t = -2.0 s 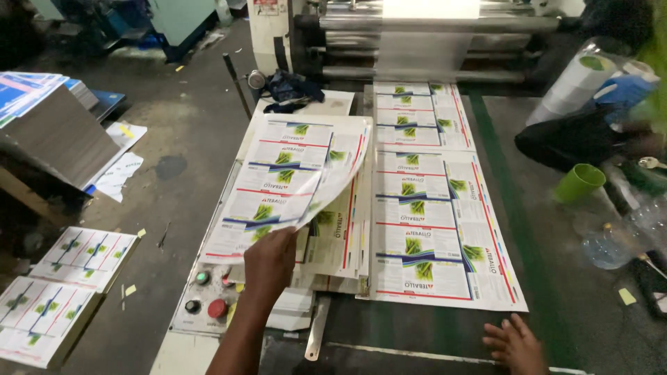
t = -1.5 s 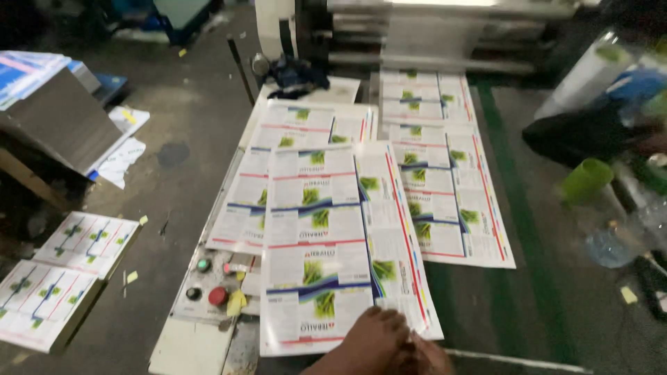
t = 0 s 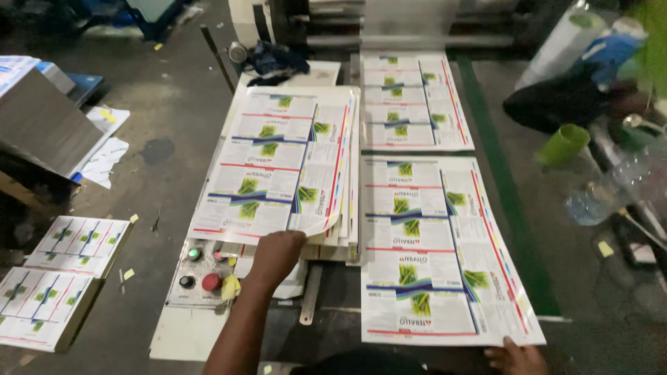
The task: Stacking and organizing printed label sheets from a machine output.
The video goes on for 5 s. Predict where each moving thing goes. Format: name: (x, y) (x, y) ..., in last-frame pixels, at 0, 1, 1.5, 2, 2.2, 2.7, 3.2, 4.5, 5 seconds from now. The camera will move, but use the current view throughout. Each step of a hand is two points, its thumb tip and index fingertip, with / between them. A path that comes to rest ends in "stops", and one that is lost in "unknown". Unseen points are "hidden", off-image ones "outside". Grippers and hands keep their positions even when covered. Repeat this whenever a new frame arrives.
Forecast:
printed label sheet: (443, 250) (421, 104) stops
printed label sheet: (276, 165) (321, 215) (368, 233) (443, 256) (451, 255) (450, 234) (416, 102) stops
printed label sheet: hidden (237, 156) (237, 156) (268, 162) (268, 156) (282, 160) (280, 165) (435, 232) (445, 245)
printed label sheet: hidden hidden hidden hidden hidden hidden (320, 201) (320, 201) (268, 162)
left hand: (297, 247)/(297, 249) (401, 302)/(392, 292) (322, 241)/(324, 236) (302, 238)/(295, 236) (295, 217)/(292, 219) (303, 244)/(305, 240) (283, 225)/(282, 219) (313, 260)/(309, 234) (300, 227)/(292, 229)
right hand: (507, 337)/(509, 328) (408, 295)/(396, 286) unknown

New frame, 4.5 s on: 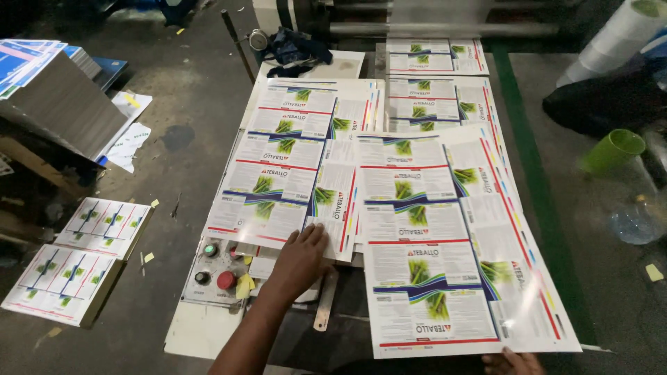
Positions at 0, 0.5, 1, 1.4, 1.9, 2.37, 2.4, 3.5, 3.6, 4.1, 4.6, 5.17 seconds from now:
printed label sheet: (459, 240) (470, 254) (483, 270) (475, 228) (475, 79) stops
printed label sheet: (292, 167) (285, 157) (304, 179) (291, 191) (312, 209) (373, 239) (377, 240) (508, 264) (516, 263) (483, 118) stops
printed label sheet: hidden hidden hidden (321, 97) (321, 97) (321, 97) (321, 97) (309, 170) (313, 168) (292, 171) (371, 229) (464, 246)
left hand: (327, 260)/(324, 233) (315, 225)/(307, 228) (334, 258)/(333, 250) (333, 258)/(333, 250) (362, 277)/(363, 265) (395, 308)/(397, 291) (388, 299)/(390, 282) (313, 239)/(316, 236) (316, 233)/(314, 229) (295, 235)/(294, 226) (422, 333)/(417, 316) (333, 257)/(329, 228)

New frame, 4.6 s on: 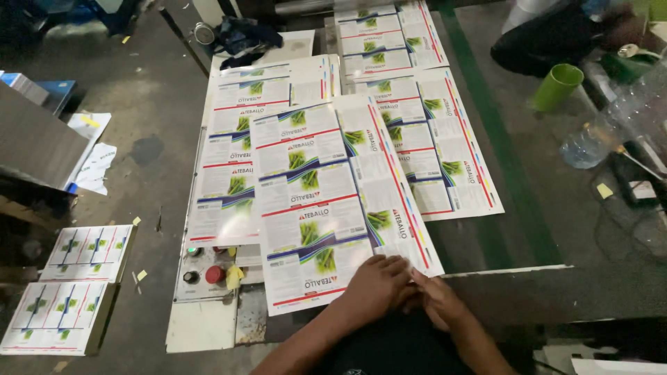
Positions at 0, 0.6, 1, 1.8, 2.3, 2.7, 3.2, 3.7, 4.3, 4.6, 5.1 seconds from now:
printed label sheet: (339, 203) (430, 203) (443, 209) (430, 197) (382, 73) stops
printed label sheet: (238, 156) (238, 156) (250, 151) (269, 166) (268, 185) (323, 216) (400, 186) (443, 208) (448, 206) (436, 202) (374, 73)
printed label sheet: hidden hidden hidden hidden (230, 156) (230, 156) (230, 156) (251, 158) (268, 153) (282, 170) (280, 178)
left hand: (408, 290)/(401, 275) (314, 239)/(304, 211) (299, 213)/(294, 215) (312, 228)/(311, 223) (315, 238)/(311, 233) (418, 302)/(412, 283) (316, 242)/(307, 219) (289, 221)/(290, 220) (292, 208)/(295, 205) (320, 240)/(320, 236) (334, 246)/(334, 239)
right hand: (417, 274)/(401, 274) (518, 264)/(516, 255) (535, 282)/(532, 272) (511, 282)/(512, 272) (497, 260)/(500, 252) (415, 282)/(407, 267) (489, 254)/(487, 245) (529, 278)/(527, 274) (527, 287)/(529, 278) (516, 273)/(515, 271) (496, 259)/(506, 249)

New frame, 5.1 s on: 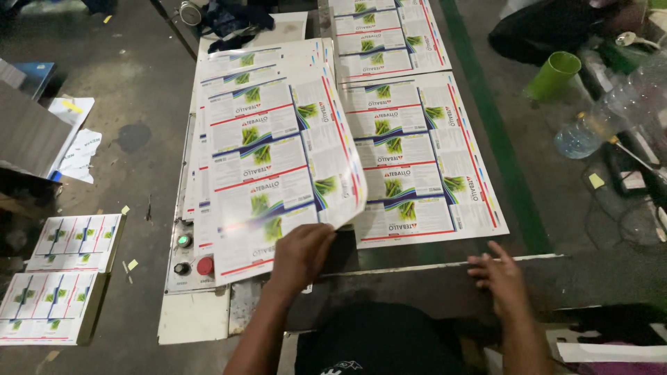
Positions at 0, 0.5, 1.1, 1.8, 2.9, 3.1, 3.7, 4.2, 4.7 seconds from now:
printed label sheet: (279, 172) (335, 190) (408, 197) (411, 210) (408, 156) (384, 61) stops
printed label sheet: (250, 78) (250, 78) (250, 78) (250, 78) (257, 162) (253, 165) (314, 189) (415, 188) (428, 200)
printed label sheet: hidden hidden hidden hidden hidden hidden (222, 169) (262, 170) (264, 157)
left hand: (331, 238)/(330, 230) (380, 267)/(379, 251) (169, 263)/(158, 265) (185, 266)/(174, 267) (289, 224)/(282, 227) (285, 236)/(283, 238) (371, 273)/(374, 246) (323, 249)/(313, 225) (285, 228)/(283, 227)
right hand: (490, 254)/(500, 243) (417, 254)/(408, 253) (513, 257)/(514, 241) (511, 273)/(514, 261) (470, 219)/(471, 208) (467, 237)/(469, 225) (392, 253)/(383, 247) (498, 258)/(500, 246) (496, 273)/(498, 262)

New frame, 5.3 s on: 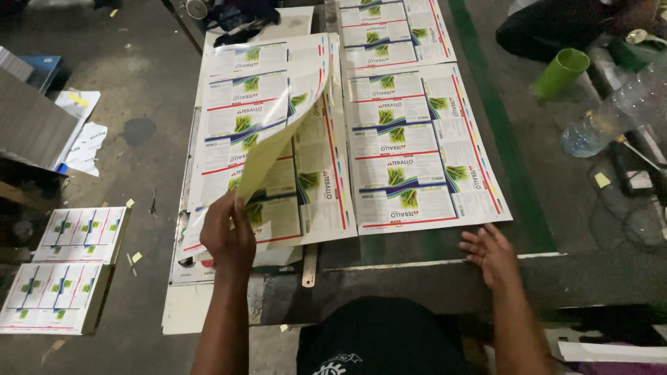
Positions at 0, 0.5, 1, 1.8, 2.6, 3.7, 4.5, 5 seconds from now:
printed label sheet: (255, 146) (344, 175) (412, 183) (447, 193) (404, 57) stops
printed label sheet: (302, 187) (302, 187) (302, 187) (274, 157) (293, 172) (437, 192) (443, 191) (423, 152)
printed label sheet: hidden hidden hidden hidden (263, 66) (264, 122) (262, 128) (270, 153)
left hand: (244, 199)/(243, 196) (393, 267)/(390, 248) (331, 244)/(324, 218) (299, 216)/(297, 210) (339, 239)/(338, 228) (295, 207)/(287, 196) (274, 185)/(275, 184) (297, 211)/(290, 211)
right hand: (482, 230)/(480, 227) (405, 258)/(400, 251) (488, 256)/(486, 249) (506, 279)/(502, 273) (445, 257)/(441, 246) (508, 268)/(507, 257) (502, 278)/(500, 269) (480, 234)/(482, 224)

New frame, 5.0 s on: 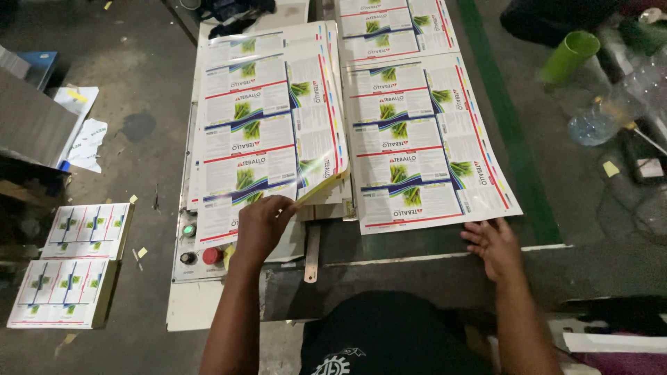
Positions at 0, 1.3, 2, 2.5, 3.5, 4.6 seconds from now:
printed label sheet: (425, 141) (388, 33) (388, 33) (388, 33) (388, 33) hidden
printed label sheet: (266, 146) (423, 161) (446, 182) (427, 142) (388, 43) (388, 43)
printed label sheet: hidden (259, 147) (266, 143) (272, 150) (429, 165) (450, 180)
printed label sheet: hidden hidden hidden (257, 41) (257, 41) (250, 114)
left hand: (296, 205)/(289, 205) (337, 225)/(326, 202) (280, 198)/(277, 192) (292, 206)/(291, 197) (313, 203)/(297, 172) (273, 173)/(273, 174)
right hand: (483, 223)/(485, 212) (495, 235)/(494, 227) (508, 260)/(507, 252) (485, 220)/(486, 213) (501, 242)/(500, 233) (515, 264)/(513, 255)

